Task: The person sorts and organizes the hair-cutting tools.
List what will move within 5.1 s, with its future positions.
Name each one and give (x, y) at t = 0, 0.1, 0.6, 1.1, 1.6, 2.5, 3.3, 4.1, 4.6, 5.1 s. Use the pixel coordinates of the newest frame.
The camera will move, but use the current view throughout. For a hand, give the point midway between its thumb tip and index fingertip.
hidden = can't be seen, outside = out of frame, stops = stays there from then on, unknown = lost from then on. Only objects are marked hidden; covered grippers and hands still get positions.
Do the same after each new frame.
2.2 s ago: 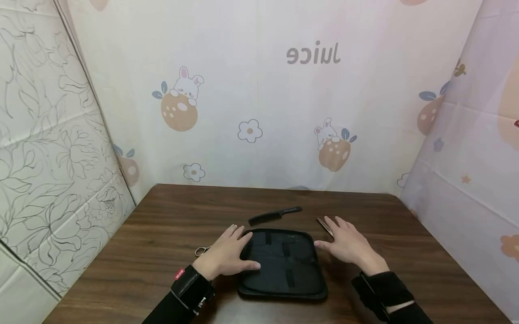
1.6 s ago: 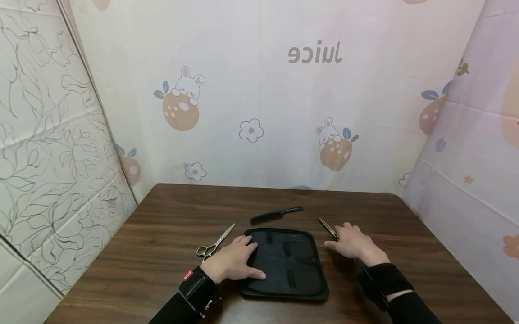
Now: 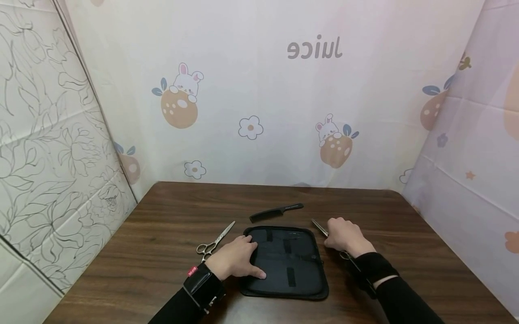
silver thinning shears: (331, 239) (329, 238) (319, 238) (309, 237) (301, 238) (291, 236) (285, 234) (279, 235) (276, 233) (274, 229)
left hand: (269, 262) (269, 262) (269, 262) (269, 262) (269, 261) (269, 261) (279, 236) (282, 228) (283, 226) (281, 223)
right hand: (339, 242) (337, 241) (329, 241) (321, 240) (309, 238) (299, 237) (293, 236) (288, 237) (285, 236) (283, 233)

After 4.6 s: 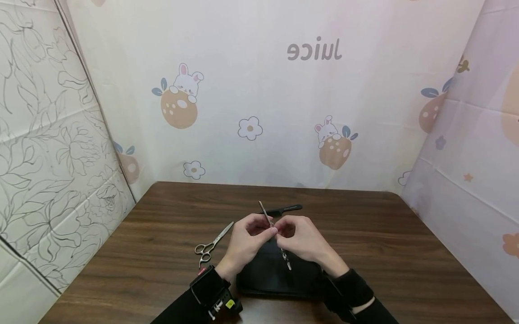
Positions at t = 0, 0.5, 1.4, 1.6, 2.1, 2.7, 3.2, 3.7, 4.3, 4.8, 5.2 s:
silver thinning shears: (275, 233) (272, 230) (271, 230) (270, 230) (270, 233) (259, 226) (256, 227) (255, 231) (249, 231) (245, 230) (242, 228)
left hand: (282, 227) (280, 223) (281, 223) (281, 223) (282, 224) (272, 218) (271, 221) (271, 227) (265, 230) (261, 230) (257, 229)
right hand: (283, 237) (281, 233) (293, 234) (297, 237) (302, 249) (303, 260) stops

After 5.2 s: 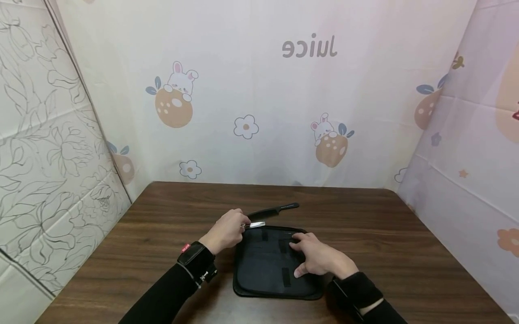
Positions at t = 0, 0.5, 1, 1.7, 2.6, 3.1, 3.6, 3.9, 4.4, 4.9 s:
silver thinning shears: (238, 228) (235, 228) (235, 230) (235, 231) (235, 232) (237, 233) (241, 233) (244, 233) stops
left hand: (253, 228) (249, 232) (251, 235) (251, 236) (254, 235) (256, 234) (258, 236) (260, 236) (263, 236) (265, 235)

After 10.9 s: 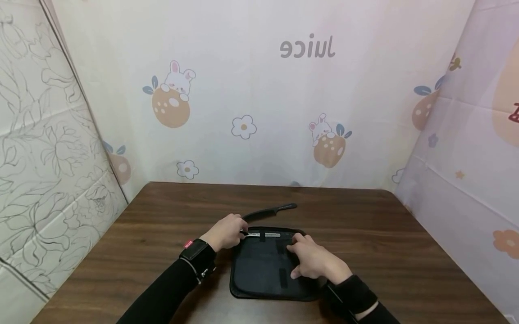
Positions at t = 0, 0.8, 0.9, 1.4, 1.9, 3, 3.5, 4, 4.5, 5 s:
silver thinning shears: (252, 235) (254, 235) (254, 235) (254, 235) (255, 236) (259, 235) (262, 236) stops
left hand: (254, 237) (255, 238) (255, 238) (256, 238) (257, 238) (260, 238) (262, 238) stops

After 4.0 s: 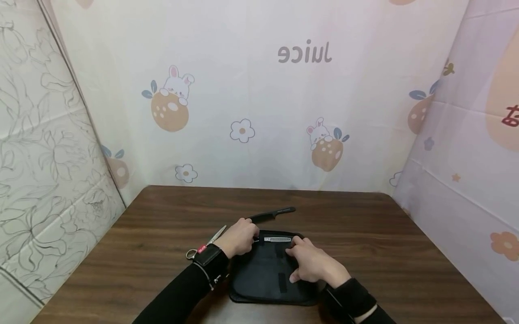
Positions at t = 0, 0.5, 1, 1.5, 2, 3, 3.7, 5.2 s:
left hand: (263, 242) (263, 241) (263, 241) (263, 240) (260, 241) (262, 241) (259, 241) (212, 248)

